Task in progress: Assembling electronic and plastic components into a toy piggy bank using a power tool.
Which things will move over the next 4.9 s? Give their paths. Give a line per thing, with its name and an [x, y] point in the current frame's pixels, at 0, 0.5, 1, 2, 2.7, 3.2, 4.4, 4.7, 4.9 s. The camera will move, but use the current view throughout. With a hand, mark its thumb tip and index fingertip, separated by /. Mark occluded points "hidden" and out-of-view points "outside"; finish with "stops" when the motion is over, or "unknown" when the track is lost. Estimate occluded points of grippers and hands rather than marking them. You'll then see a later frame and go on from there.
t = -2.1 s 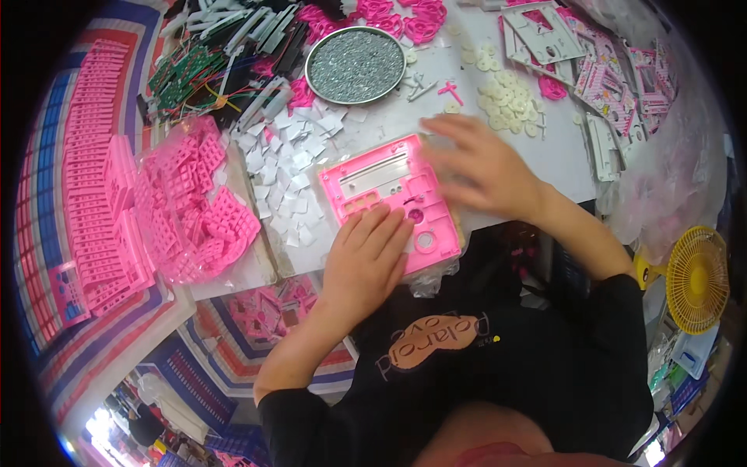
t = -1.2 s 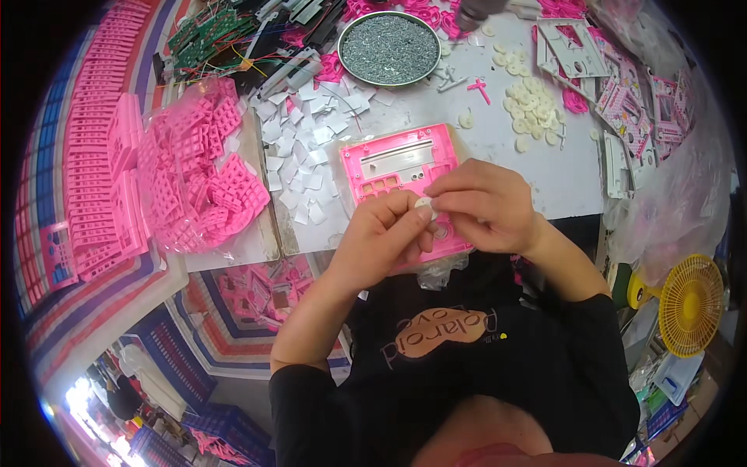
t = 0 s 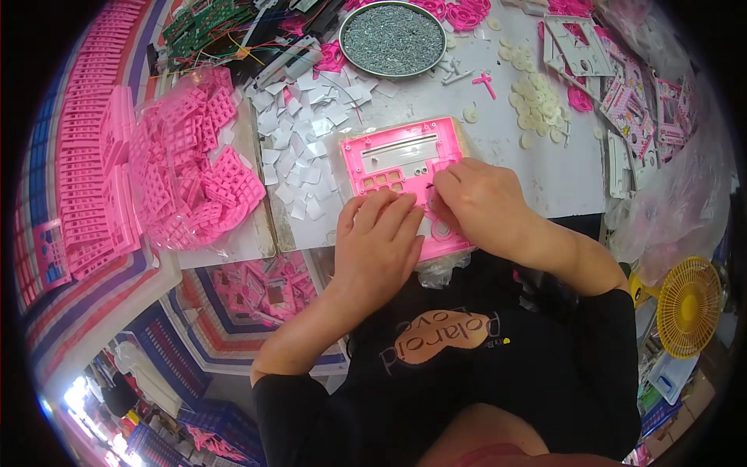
grey electric screwdriver: [489, 2] [489, 2] [521, 37] [596, 189] [566, 118] [601, 40] hidden hidden outside
pink keypad button sheet: hidden hidden hidden hidden hidden hidden [299, 226] [332, 243] [440, 291]
pink keypad button sheet: hidden hidden hidden hidden hidden hidden [315, 128] [340, 113] [340, 113]
left hand: [415, 239]/[419, 209] [393, 67]/[388, 55] [411, 40]/[390, 40] [439, 224]/[434, 202] [417, 220]/[422, 202] [238, 182]/[228, 162] [292, 236]/[283, 253] [346, 244]/[327, 248] [321, 211]/[313, 190]
right hand: [442, 202]/[447, 193] [441, 198]/[445, 174] unknown

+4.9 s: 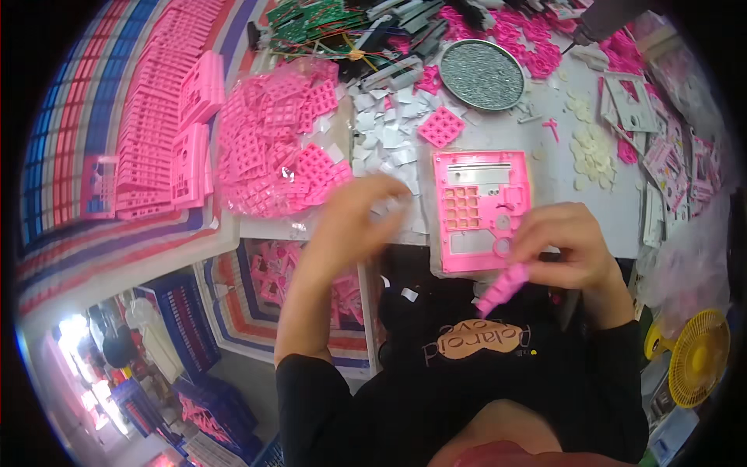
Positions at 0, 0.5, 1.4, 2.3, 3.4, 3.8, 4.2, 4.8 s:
pink keypad button sheet: [502, 290] [617, 329] hidden hidden hidden hidden hidden hidden
pink keypad button sheet: [441, 128] [440, 127] [498, 249] [464, 204] hidden hidden hidden [477, 214]
left hand: [403, 209]/[400, 188] [420, 131]/[405, 120] [466, 251]/[467, 250] [391, 211]/[379, 169] outside outside [316, 4]/[300, 13] outside
right hand: [515, 273]/[511, 259] [621, 329]/[621, 323] [504, 265]/[506, 248] [475, 208]/[475, 181] [462, 281]/[449, 211] [464, 274]/[450, 207] unknown

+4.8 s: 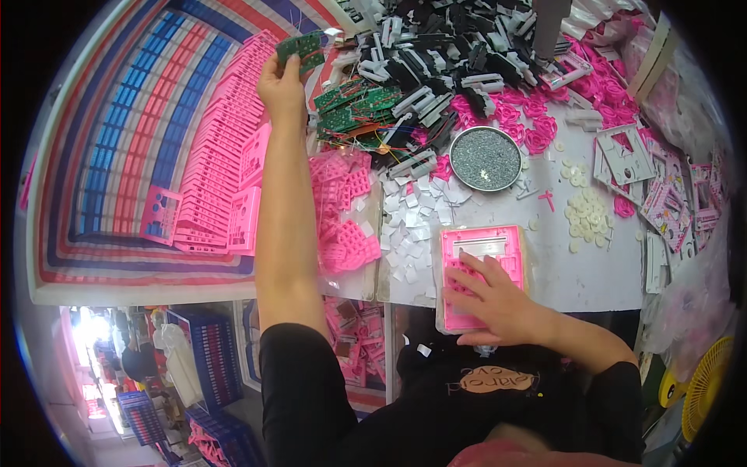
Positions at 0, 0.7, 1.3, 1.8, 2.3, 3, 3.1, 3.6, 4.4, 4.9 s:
circuit board with wires: [300, 54] [423, 222] [411, 233] [421, 239] [442, 286] [471, 277] stops
left hand: [296, 56]/[292, 48] [419, 217]/[396, 187] [406, 245]/[412, 224] [408, 243]/[424, 219] [437, 293]/[442, 280] [449, 356]/[447, 307] [441, 357]/[443, 313] [468, 318]/[467, 292] [486, 175]/[480, 170] [504, 148]/[503, 141]
right hand: [464, 337]/[451, 286] [436, 195]/[444, 196] [471, 208]/[451, 225] [450, 248]/[438, 236] [592, 296]/[584, 295] [479, 271]/[464, 255] [474, 267]/[462, 251] [472, 259]/[459, 238] [477, 312]/[471, 276] [475, 315]/[471, 279]

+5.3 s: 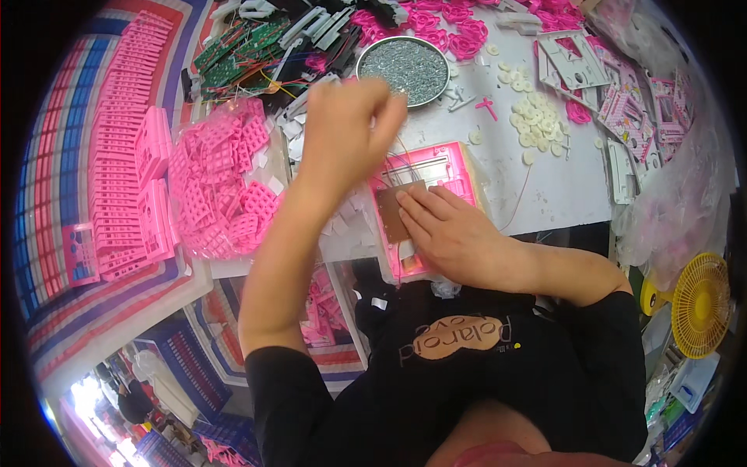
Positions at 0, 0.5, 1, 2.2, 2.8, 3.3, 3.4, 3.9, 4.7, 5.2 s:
grey electric screwdriver: [519, 40] [533, 99] [540, 169] [546, 150] [556, 157] [524, 213] [527, 222] [540, 190] [484, 150] [464, 82]
circuit board with wires: [405, 211] [407, 211] [399, 213] [400, 215] [387, 216] stops
left hand: [398, 106]/[382, 119] [409, 235]/[406, 232] [409, 235]/[408, 229] [415, 238]/[410, 234] [404, 120]/[396, 110] [402, 75]/[393, 74] [399, 74]/[389, 73] [406, 239]/[403, 233] [398, 287]/[383, 265] [427, 260]/[405, 220]
right hand: [428, 247]/[408, 210] outside [417, 215]/[422, 167] [415, 211]/[421, 169] [441, 208]/[446, 166] [406, 256]/[411, 229] [403, 262]/[408, 244] [417, 255]/[418, 206] [359, 212]/[370, 187] [351, 177]/[350, 145]

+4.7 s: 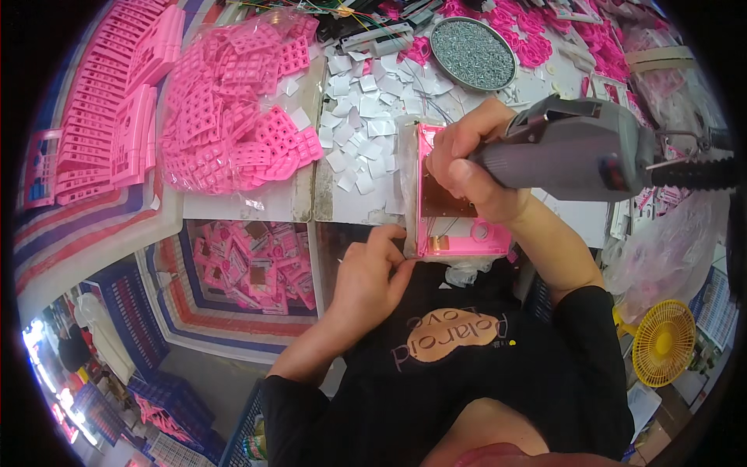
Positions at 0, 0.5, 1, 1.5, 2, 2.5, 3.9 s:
pink piggy bank front panel: [465, 190] [470, 178] [483, 147] stops
grey electric screwdriver: [560, 154] [560, 90] hidden hidden hidden [528, 46] [528, 46]
plastic-wrapped foam pad: [459, 194] [465, 180] [478, 154] stops
left hand: [410, 263]/[402, 236] [445, 242]/[443, 194] [446, 193]/[443, 184] [444, 194]/[439, 189] [446, 194]/[439, 188] [452, 194]/[452, 188] [459, 182]/[452, 183]
right hand: [444, 168]/[460, 146] [456, 127]/[452, 96] [509, 178]/[516, 146] [466, 185]/[464, 161] [466, 186]/[463, 163] [470, 200]/[476, 190] [467, 200]/[473, 197]

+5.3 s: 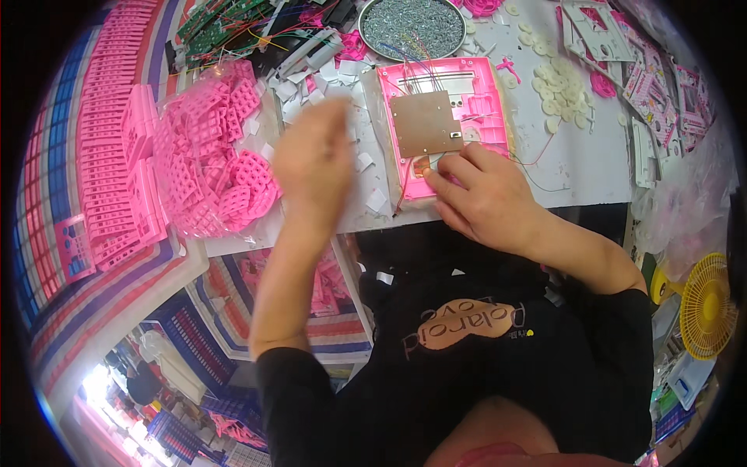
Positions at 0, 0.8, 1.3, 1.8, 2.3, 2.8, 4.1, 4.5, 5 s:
left hand: [360, 137]/[355, 114] [373, 127]/[372, 131] [390, 145]/[389, 148] [438, 177]/[431, 165] [416, 201]/[423, 176] [466, 220]/[485, 186] [425, 81]/[420, 72] [422, 84]/[417, 77] [441, 104]/[439, 101]
right hand: [445, 205]/[434, 178] [441, 188]/[425, 166] [446, 197]/[432, 175] [459, 170]/[443, 159] [507, 196]/[504, 190] [500, 190]/[497, 177] [453, 80]/[446, 60] [458, 112]/[458, 105] [469, 136]/[472, 127]

